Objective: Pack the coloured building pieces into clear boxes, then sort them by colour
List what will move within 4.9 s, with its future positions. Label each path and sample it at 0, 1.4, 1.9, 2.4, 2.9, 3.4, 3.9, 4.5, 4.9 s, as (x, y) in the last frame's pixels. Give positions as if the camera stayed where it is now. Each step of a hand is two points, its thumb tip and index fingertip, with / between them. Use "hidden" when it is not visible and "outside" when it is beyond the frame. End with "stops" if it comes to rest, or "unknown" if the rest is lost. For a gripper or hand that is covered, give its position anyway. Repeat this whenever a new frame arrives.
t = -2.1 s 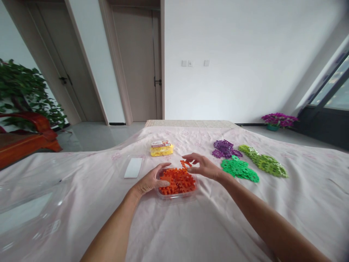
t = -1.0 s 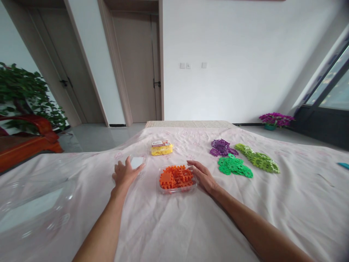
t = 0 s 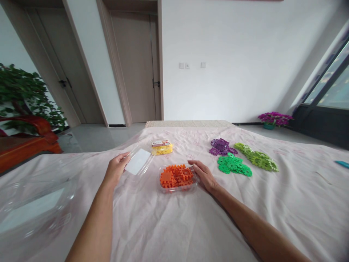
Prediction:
clear box of orange pieces: (178, 179) (182, 180) (183, 180) stops
clear lid with label: (138, 162) (176, 174) stops
left hand: (132, 155)/(132, 153) (172, 166)/(172, 162) (173, 166)/(174, 163) (160, 166)/(159, 174) (162, 166)/(157, 175) (164, 166)/(159, 174) (164, 167)/(158, 174) (164, 167)/(158, 174) (162, 169)/(159, 171)
right hand: (195, 166)/(189, 163) (193, 167)/(188, 164) (194, 167)/(188, 164) (193, 167)/(189, 165) (195, 169)/(191, 166) (196, 171)/(189, 166) (195, 170)/(190, 169) (196, 175)/(190, 175) (196, 174)/(191, 166)

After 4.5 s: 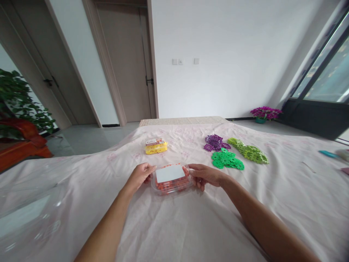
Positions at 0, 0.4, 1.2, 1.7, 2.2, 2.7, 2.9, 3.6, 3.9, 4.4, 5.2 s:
clear box of orange pieces: (172, 182) (172, 179) (172, 179) (172, 179) (172, 179) (172, 179) (172, 179) (172, 179) (172, 179) (172, 179) (171, 175)
clear lid with label: (170, 173) (170, 174) (171, 174) (171, 174) (171, 173) (168, 170) (166, 168) (169, 164) (169, 166) (169, 171) (168, 170)
left hand: (157, 167)/(152, 173) (155, 168)/(152, 171) (156, 167)/(153, 170) (156, 168)/(154, 171) (156, 165)/(154, 169) (155, 165)/(155, 165) (154, 160)/(153, 160) (159, 169)/(160, 169) (155, 173)/(158, 168) (155, 165)/(152, 167) (156, 165)/(151, 169)
right hand: (189, 173)/(184, 172) (189, 171)/(185, 164) (189, 168)/(186, 164) (189, 168)/(185, 164) (187, 167)/(184, 163) (186, 164)/(183, 160) (185, 163)/(182, 158) (189, 160)/(186, 157) (187, 163)/(185, 159) (184, 162)/(183, 159) (185, 170)/(183, 161)

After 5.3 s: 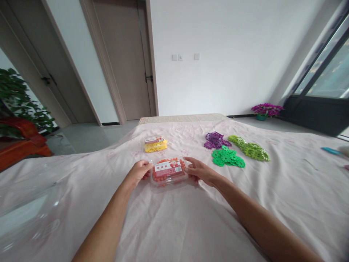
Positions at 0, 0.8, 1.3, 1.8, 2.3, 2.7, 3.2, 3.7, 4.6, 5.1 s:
clear box of orange pieces: (169, 175) (170, 174) (171, 175) (170, 176) (181, 154) (183, 143) (179, 139) stops
clear lid with label: (168, 169) (169, 168) (169, 168) (170, 169) (181, 148) (183, 138) (179, 135) stops
clear plastic box: hidden hidden hidden hidden hidden hidden hidden (38, 146) (113, 150) (157, 153)
left hand: (156, 163)/(151, 167) (157, 166)/(154, 163) (156, 172)/(150, 180) (156, 174)/(150, 180) (152, 162)/(154, 169) (156, 166)/(157, 172) (136, 165)/(132, 159) (129, 162)/(129, 158) unknown
right hand: (184, 168)/(184, 158) (183, 158)/(182, 162) (184, 161)/(185, 164) (183, 160)/(185, 163) (194, 153)/(195, 155) (190, 144)/(190, 144) (187, 146)/(188, 143) (184, 161)/(180, 155) (186, 159)/(181, 158) (188, 154)/(186, 152)

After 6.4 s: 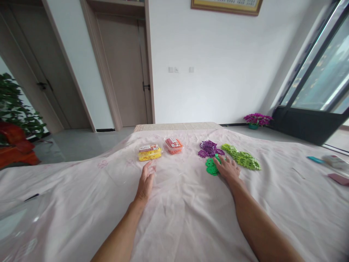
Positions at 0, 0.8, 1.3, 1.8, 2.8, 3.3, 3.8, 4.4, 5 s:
pile of green building pieces: (216, 166) (206, 169) (191, 173) stops
green gear-shaped pieces: hidden hidden hidden hidden (186, 165) (155, 184) stops
green gear-shaped pieces: hidden hidden hidden hidden hidden hidden hidden (208, 169) (187, 161)
left hand: (153, 173)/(151, 162) (153, 172)/(151, 162) (148, 171)/(146, 162) (146, 172)/(145, 163) (149, 171)/(150, 164) (150, 172)/(152, 165) (145, 171)/(149, 165) (151, 169)/(153, 165) (152, 170)/(155, 167)
right hand: (215, 159)/(219, 155) (204, 163)/(206, 160) (192, 164)/(188, 163) (192, 172)/(192, 170) (186, 165)/(189, 164) (190, 155)/(190, 153) (204, 169)/(202, 166) (208, 172)/(209, 170) (188, 160)/(190, 160)

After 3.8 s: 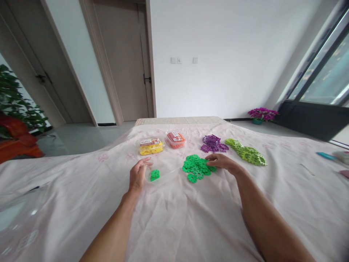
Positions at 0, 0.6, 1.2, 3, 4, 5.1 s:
clear plastic box: (165, 171) (168, 174) (169, 176) (169, 176) (167, 177) (167, 178)
green gear-shaped pieces: hidden (212, 164) (191, 155) (174, 174) stops
left hand: (146, 165)/(150, 159) (152, 163)/(154, 159) (153, 164)/(157, 161) stops
right hand: (207, 164)/(206, 161) (212, 167)/(213, 165) (191, 155)/(193, 155) (212, 176)/(210, 169) (199, 166)/(197, 165) (203, 180)/(200, 176)

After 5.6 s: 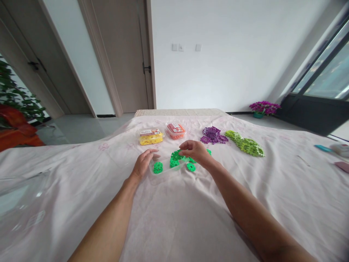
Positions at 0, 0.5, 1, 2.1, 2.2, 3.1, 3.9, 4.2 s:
green gear-shaped pieces: (177, 155) (168, 165) (168, 165) (168, 165) (168, 165) hidden hidden hidden
green gear-shaped pieces: hidden hidden (184, 155) (176, 152) (176, 154) hidden hidden hidden
left hand: (154, 154)/(158, 152) (154, 154)/(158, 152) (153, 154)/(158, 152) (153, 154)/(158, 152) (153, 154)/(158, 152) (173, 173)/(169, 148) (162, 174)/(164, 148) (162, 175)/(164, 149)
right hand: (179, 152)/(182, 149) (191, 156)/(188, 148) (186, 153)/(186, 158) (179, 150)/(177, 150) (178, 150)/(177, 150) (188, 154)/(191, 148) (187, 154)/(187, 148) (190, 150)/(189, 148)

